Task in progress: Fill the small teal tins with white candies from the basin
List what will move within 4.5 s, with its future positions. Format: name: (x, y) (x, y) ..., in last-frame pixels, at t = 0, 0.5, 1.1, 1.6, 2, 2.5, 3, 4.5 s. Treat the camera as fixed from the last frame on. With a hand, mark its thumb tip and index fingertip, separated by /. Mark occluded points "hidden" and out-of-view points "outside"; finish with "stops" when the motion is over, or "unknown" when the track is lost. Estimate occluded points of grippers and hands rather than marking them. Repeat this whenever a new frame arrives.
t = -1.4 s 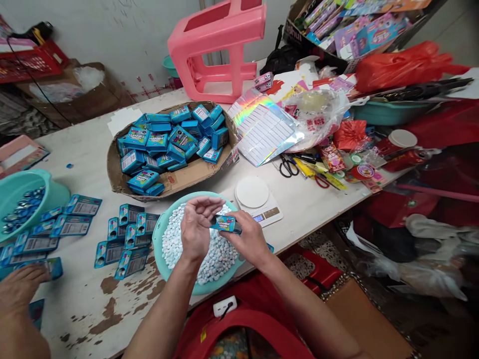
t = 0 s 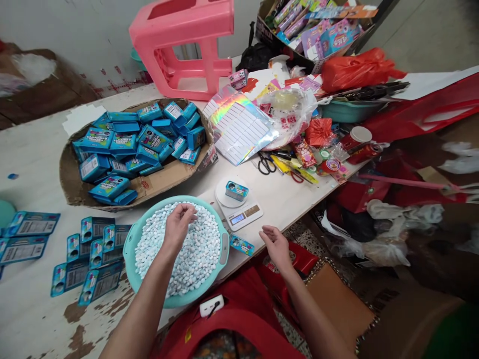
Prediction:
small teal tin: (237, 190) (237, 190) (237, 190) (237, 190) (237, 190) (240, 191) (194, 248) (175, 261)
left hand: (194, 208)/(195, 210) (190, 231)/(189, 232) (226, 192)/(228, 194) (233, 184)/(239, 184) (202, 208)/(202, 203) (237, 195)/(240, 185) (192, 258)/(190, 237) (169, 276)/(167, 256)
right hand: (262, 232)/(263, 228) (263, 231)/(264, 227) (266, 229)/(266, 226) (274, 231)/(273, 229) (271, 233)/(272, 231) (255, 251)/(259, 232) (221, 267)/(223, 235) (200, 260)/(203, 239)

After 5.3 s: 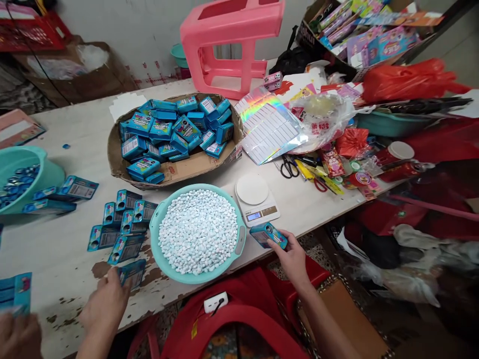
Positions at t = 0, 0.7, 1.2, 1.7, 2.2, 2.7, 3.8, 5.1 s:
small teal tin: (269, 236) (274, 223) (266, 203) (257, 186) (257, 186) (257, 184) (217, 219) (256, 189)
left hand: (130, 271)/(120, 271) (213, 223)/(214, 221) (189, 201)/(188, 206) (191, 196)/(191, 201) (197, 192)/(198, 201) (188, 193)/(191, 201) (186, 182)/(191, 198) (248, 243)/(248, 228)
right hand: (270, 240)/(276, 231) (273, 224)/(280, 216) (264, 204)/(270, 195) (271, 197)/(275, 192) (276, 210)/(278, 207) (253, 186)/(260, 180) (213, 226)/(215, 210) (270, 235)/(270, 231)

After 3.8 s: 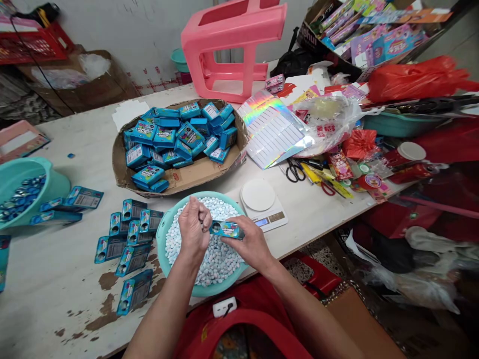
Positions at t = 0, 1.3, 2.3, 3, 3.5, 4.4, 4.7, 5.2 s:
small teal tin: (226, 230) (262, 195) stops
left hand: (195, 196)/(200, 212) (258, 254)/(257, 239) (216, 242)/(214, 228) (199, 221)/(204, 221) (261, 200)/(257, 202) (243, 207)/(238, 203) (228, 222)/(225, 226) (230, 219)/(228, 222)
right hand: (222, 239)/(224, 223) (280, 245)/(279, 240) (224, 239)/(216, 224) (298, 269)/(296, 262) (300, 274)/(298, 269) (306, 250)/(304, 244) (292, 265)/(290, 261) (296, 270)/(293, 266)

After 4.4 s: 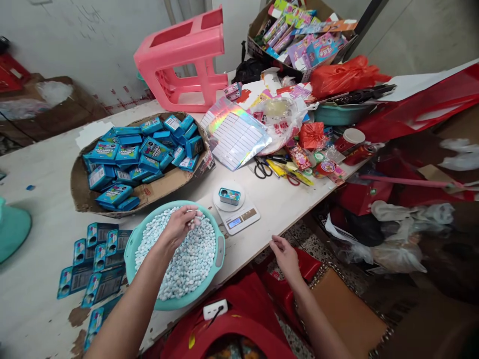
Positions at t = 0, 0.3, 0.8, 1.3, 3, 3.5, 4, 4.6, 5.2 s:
small teal tin: (114, 195) (114, 195) (114, 195) (114, 195) (124, 194) (198, 241) (238, 253) (222, 246) (187, 248)
left hand: (199, 211)/(197, 208) (187, 228)/(187, 233) (192, 225)/(192, 228) (201, 210)/(201, 204) (129, 198)/(115, 188) (184, 253)/(195, 222) (200, 232)/(198, 218) (188, 231)/(188, 234) (143, 228)/(148, 235)
right hand: (272, 242)/(272, 237) (261, 259)/(261, 255) (266, 263)/(266, 260) (262, 261)/(262, 258) unknown

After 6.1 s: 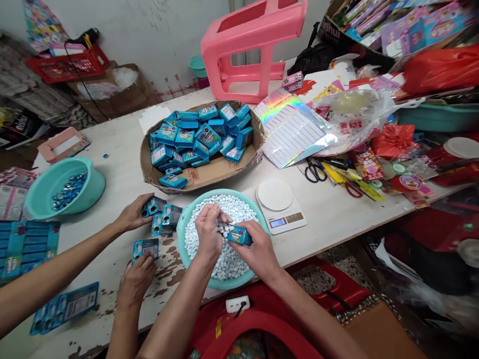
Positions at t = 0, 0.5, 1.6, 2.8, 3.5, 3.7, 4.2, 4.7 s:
small teal tin: (239, 235) (242, 230) (245, 236) (232, 232) (229, 227) (229, 225) (227, 225) (267, 209)
right hand: (234, 238)/(234, 228) (238, 237)/(238, 225) (244, 244)/(249, 231) (230, 232)/(230, 221) (227, 231)/(227, 219) (226, 231)/(227, 218) (228, 229)/(228, 216) (269, 208)/(273, 196)

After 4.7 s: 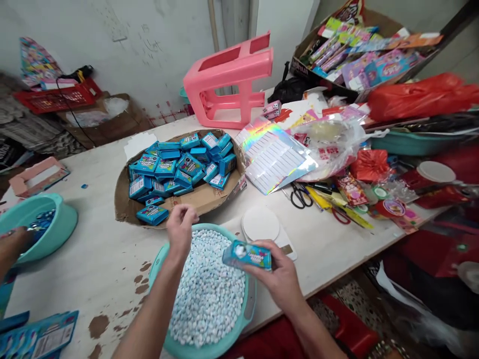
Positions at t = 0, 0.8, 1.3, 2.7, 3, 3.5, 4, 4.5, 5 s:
small teal tin: (248, 255) (267, 225) stops
small teal tin: hidden (249, 241) (224, 351) (210, 300) (212, 300) (216, 303) (215, 300) (228, 299) (208, 296)
left hand: (195, 208)/(194, 209) (233, 259)/(235, 242) (203, 261)/(200, 252) (182, 268)/(183, 276) (185, 268)/(186, 273) (192, 269)/(194, 274) (185, 267)/(190, 267) (221, 261)/(219, 258) (175, 265)/(179, 275)
right hand: (242, 266)/(248, 248) (264, 240)/(255, 227) outside/(220, 327) (203, 312)/(204, 292) (207, 311)/(208, 289) (212, 311)/(211, 293) (213, 310)/(213, 290) (225, 313)/(230, 290) (209, 304)/(206, 288)

